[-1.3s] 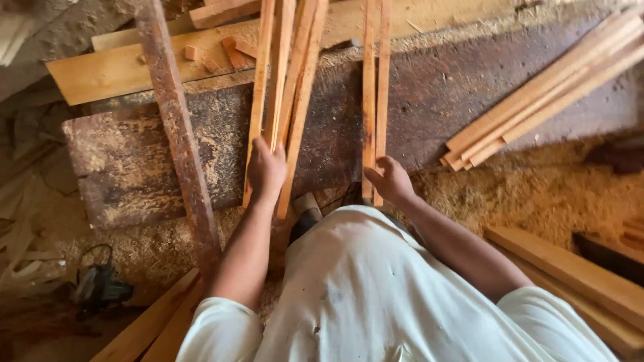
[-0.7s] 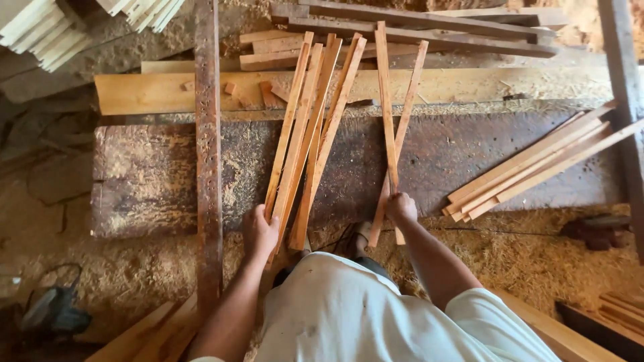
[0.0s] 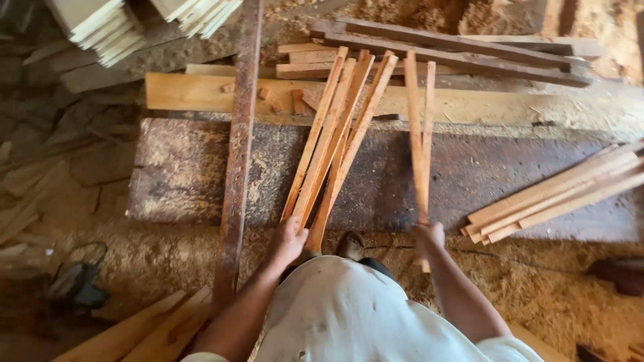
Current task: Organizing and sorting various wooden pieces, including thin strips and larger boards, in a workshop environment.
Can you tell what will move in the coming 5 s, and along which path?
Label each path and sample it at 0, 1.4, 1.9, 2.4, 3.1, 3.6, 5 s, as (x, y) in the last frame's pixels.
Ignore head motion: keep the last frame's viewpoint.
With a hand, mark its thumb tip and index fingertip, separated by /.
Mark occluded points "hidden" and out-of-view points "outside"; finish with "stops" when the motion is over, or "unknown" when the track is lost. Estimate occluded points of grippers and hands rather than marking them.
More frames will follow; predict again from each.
large bundle of thin wooden strips: (330, 143) hidden hidden hidden (333, 142) (344, 139) (343, 131)
pair of thin wooden strips: (421, 156) (108, 294) outside hidden hidden hidden hidden
left hand: (308, 231)/(301, 221) (158, 305)/(153, 317) outside (149, 259)/(151, 262) (306, 233)/(291, 211) (342, 206)/(313, 173) (310, 189)/(300, 175)
right hand: (413, 230)/(423, 232) (215, 238)/(212, 229) unknown

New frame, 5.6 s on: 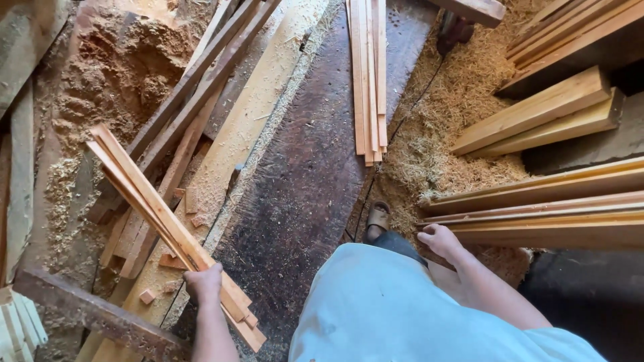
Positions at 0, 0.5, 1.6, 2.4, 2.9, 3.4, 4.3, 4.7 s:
small bundle of thin wooden strips: (368, 75) (368, 75) (368, 75) (368, 75) (366, 61) (297, 144) (297, 155) (297, 155)
single thin wooden strip: hidden hidden (372, 44) (372, 44) (372, 44) (372, 44) (363, 40) (335, 57)
left hand: (221, 268)/(200, 273) (226, 261)/(183, 275) (235, 276)/(196, 275) (384, 121)/(351, 109) (380, 93)/(356, 83) (321, 172)/(297, 171) (339, 108)/(335, 105) (337, 150)/(343, 154)
right hand: (418, 236)/(423, 233) (415, 239)/(420, 239) (417, 230)/(421, 234) (453, 160)/(453, 171) (502, 134)/(503, 147) (450, 107)/(459, 113) (477, 181)/(473, 179) (460, 135)/(473, 137)

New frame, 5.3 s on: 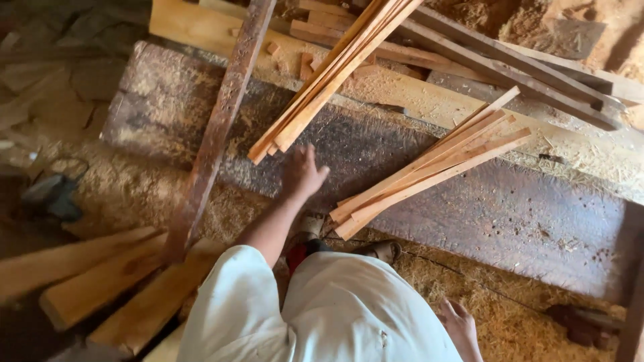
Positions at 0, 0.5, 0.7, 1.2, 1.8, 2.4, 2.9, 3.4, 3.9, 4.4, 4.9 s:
large bundle of thin wooden strips: (337, 65) (350, 61) (354, 55) (310, 25) (352, 22) stops
small bundle of thin wooden strips: (428, 169) (428, 169) (428, 169) (428, 169) (424, 166) (338, 116) (347, 106) stops
red electric planer: (586, 326) (586, 326) (586, 326) (586, 326) (586, 326) (586, 326) (586, 326) (586, 326) (586, 326) (577, 325) (533, 355)
left hand: (325, 168)/(309, 149) (297, 137)/(284, 115) (296, 140)/(284, 120) (253, 66)/(241, 24) (402, 200)/(413, 167) (305, 158)/(313, 128) (407, 196)/(420, 171) (607, 274)/(628, 266) (615, 274)/(627, 260) (612, 273)/(625, 261) (636, 284)/(633, 268)
right hand: (445, 302)/(440, 307) (408, 330)/(406, 336) (405, 308)/(409, 315) (409, 303)/(414, 310) (413, 321)/(416, 329) (424, 334)/(421, 341) (469, 357)/(455, 360) outside/(549, 361) (595, 326)/(586, 332) (610, 338)/(604, 340) (575, 361)/outside

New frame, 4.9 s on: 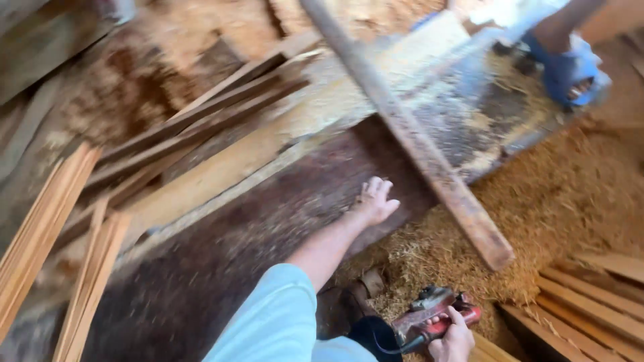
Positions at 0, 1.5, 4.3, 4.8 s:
red electric planer: (435, 317) (239, 261) (222, 250) (222, 250)
left hand: (395, 206)/(389, 190) outside outside outside
right hand: (446, 305)/(448, 315) (192, 305)/(204, 295) outside outside

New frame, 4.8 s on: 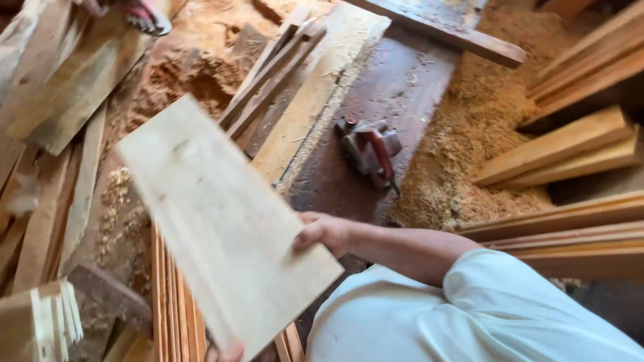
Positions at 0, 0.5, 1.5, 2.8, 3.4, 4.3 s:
pale wide wooden boards: (226, 226) (401, 96) (444, 31) outside outside outside
left hand: (263, 333)/(271, 331) (431, 147)/(422, 143) (505, 55)/(489, 40) (463, 9)/outside (459, 0)/outside outside
right hand: (299, 246)/(276, 238) (482, 134)/(449, 126) (470, 71)/(448, 90) outside outside outside

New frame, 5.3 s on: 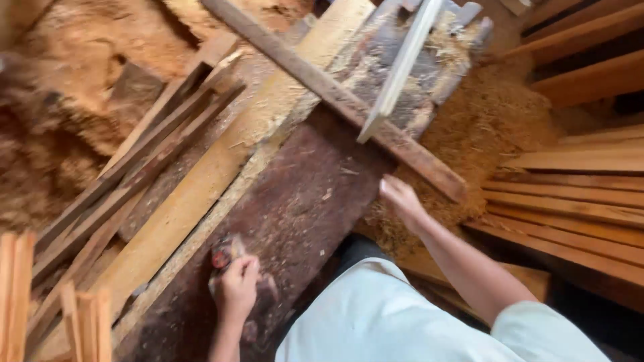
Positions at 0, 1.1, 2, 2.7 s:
small bundle of thin wooden strips: (89, 327) outside outside outside
single thin wooden strip: hidden hidden outside (322, 291)
red electric planer: (240, 274) (231, 306) outside outside
left hand: (253, 263)/(255, 260) outside outside outside
right hand: (379, 185)/(380, 189) (222, 339)/(235, 320) outside (319, 309)/(320, 303)

